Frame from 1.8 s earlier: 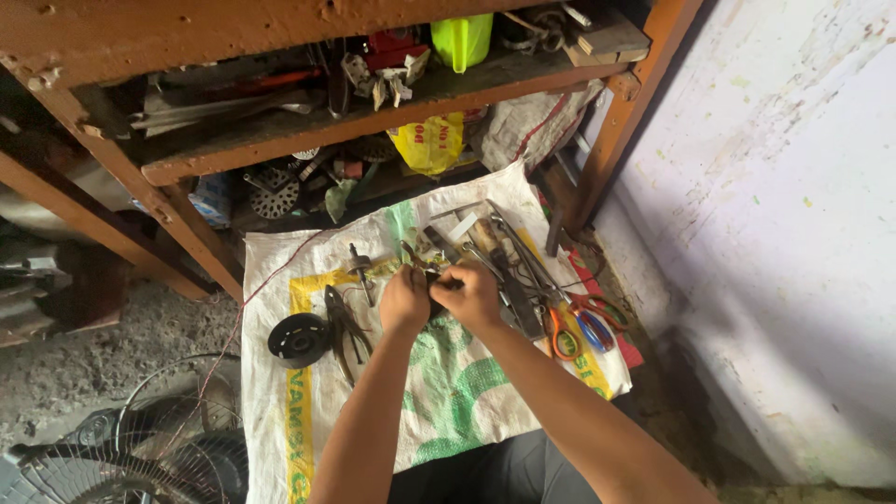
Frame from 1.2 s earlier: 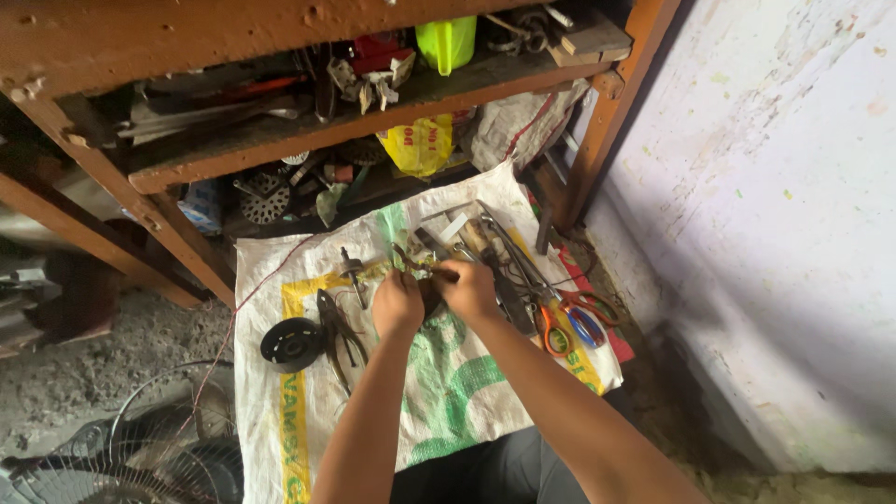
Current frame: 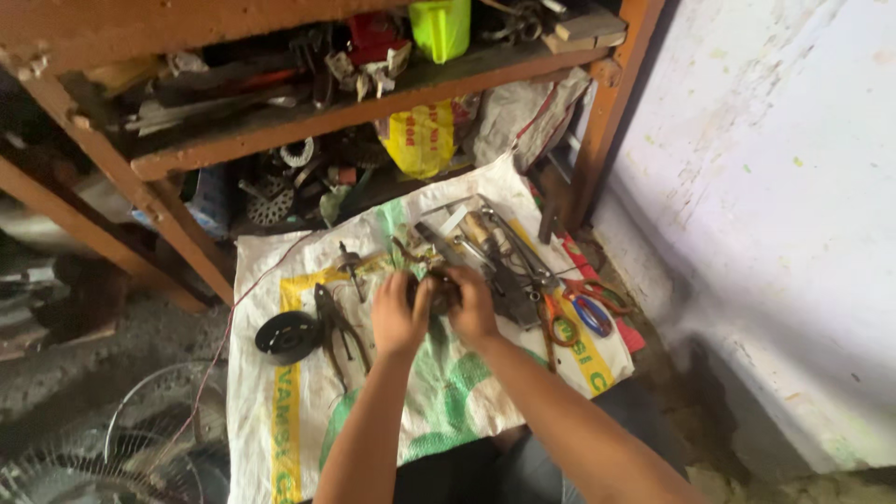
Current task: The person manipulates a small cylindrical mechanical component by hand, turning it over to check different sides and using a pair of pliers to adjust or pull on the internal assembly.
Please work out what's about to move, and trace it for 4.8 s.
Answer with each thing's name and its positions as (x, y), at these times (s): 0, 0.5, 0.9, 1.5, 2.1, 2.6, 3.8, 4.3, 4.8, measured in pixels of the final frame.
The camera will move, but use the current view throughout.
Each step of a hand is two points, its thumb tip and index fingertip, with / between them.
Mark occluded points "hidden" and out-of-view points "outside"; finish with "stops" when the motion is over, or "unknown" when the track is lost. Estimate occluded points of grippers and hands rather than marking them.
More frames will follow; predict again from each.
left hand: (430, 280)/(414, 280) (412, 301)/(401, 281) (416, 299)/(397, 284) (408, 301)/(396, 283) stops

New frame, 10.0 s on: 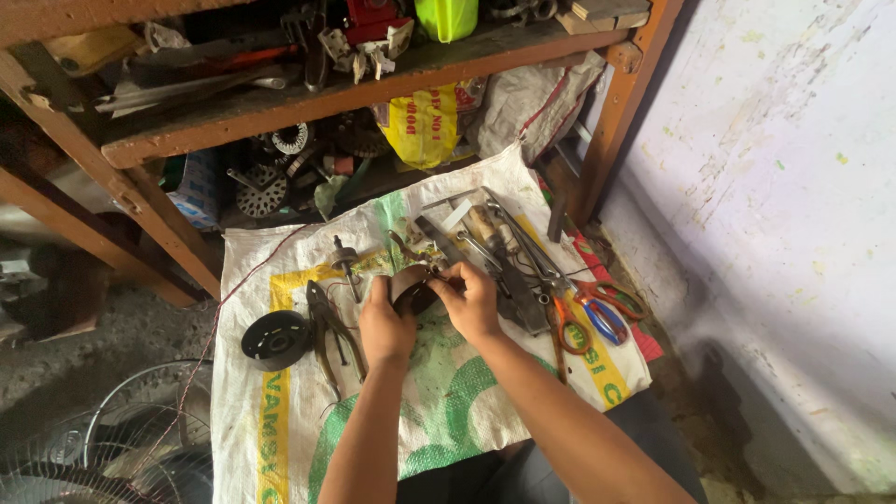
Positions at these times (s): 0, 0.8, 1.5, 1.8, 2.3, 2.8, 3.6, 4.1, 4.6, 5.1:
left hand: (404, 300)/(389, 284) (404, 300)/(386, 282) (413, 295)/(389, 290) (415, 295)/(388, 291) (417, 295)/(390, 292) (421, 298)/(391, 293) (417, 298)/(401, 281) (416, 292)/(395, 278) (422, 297)/(395, 279) (423, 296)/(397, 277)
right hand: (431, 281)/(442, 279) (432, 281)/(439, 277) (436, 277)/(438, 265) (435, 276)/(443, 273) (435, 280)/(436, 265) (442, 274)/(448, 267) (441, 280)/(436, 266) (438, 278)/(436, 260) (434, 280)/(438, 262) (436, 279)/(441, 265)

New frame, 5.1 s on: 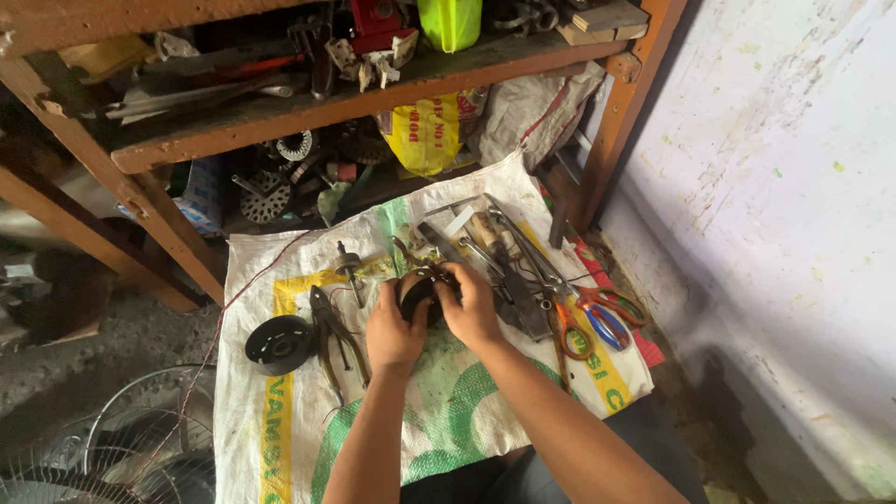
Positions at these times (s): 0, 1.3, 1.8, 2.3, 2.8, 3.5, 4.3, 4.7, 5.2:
right hand: (438, 283)/(444, 270) (441, 287)/(445, 267) (432, 297)/(438, 271) (437, 298)/(442, 274) (431, 295)/(435, 271) (433, 278)/(440, 265) (429, 294)/(433, 271) (425, 304)/(430, 279) (418, 305)/(423, 284)

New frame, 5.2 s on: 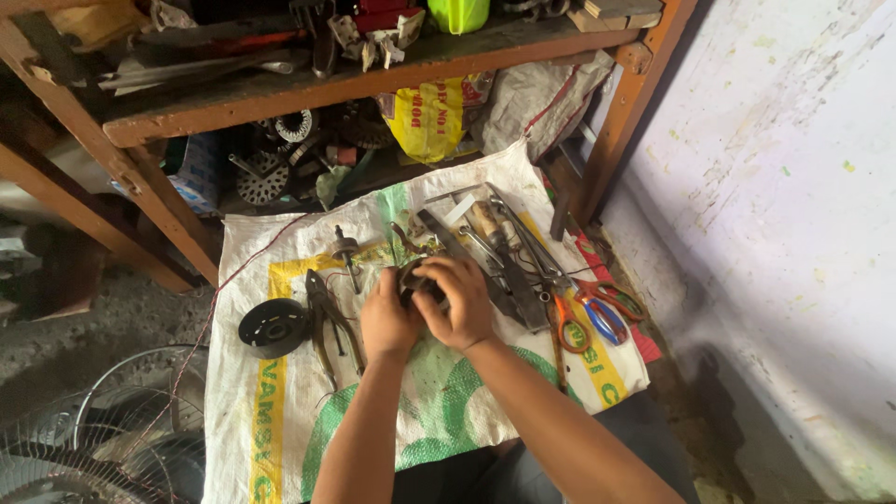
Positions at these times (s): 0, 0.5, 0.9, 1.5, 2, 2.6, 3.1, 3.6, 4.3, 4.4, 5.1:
right hand: (417, 293)/(422, 272) (437, 269)/(442, 260) (438, 268)/(440, 254) (419, 291)/(424, 269) (436, 276)/(435, 267) (429, 277)/(431, 268) (427, 281)/(430, 268) (423, 284)/(429, 268) (419, 296)/(430, 270) (409, 312)/(421, 284) (419, 297)/(430, 270)

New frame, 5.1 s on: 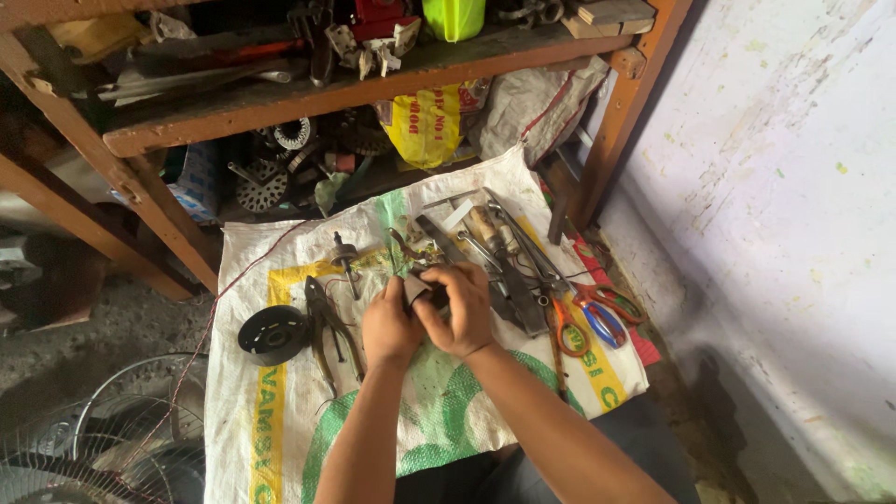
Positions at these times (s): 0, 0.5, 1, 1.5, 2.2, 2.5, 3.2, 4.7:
left hand: (420, 297)/(404, 293) (422, 297)/(405, 296) (419, 299)/(403, 291) (422, 298)/(405, 294) (424, 297)/(403, 296) (425, 296)/(404, 294) (420, 291)/(394, 297) (390, 279)/(384, 283)
right hand: (418, 301)/(429, 275) (420, 292)/(436, 267) (416, 301)/(427, 279) (421, 299)/(427, 281) (432, 285)/(435, 276) (432, 290)/(438, 274) (452, 272)/(463, 276) (448, 281)/(453, 274)

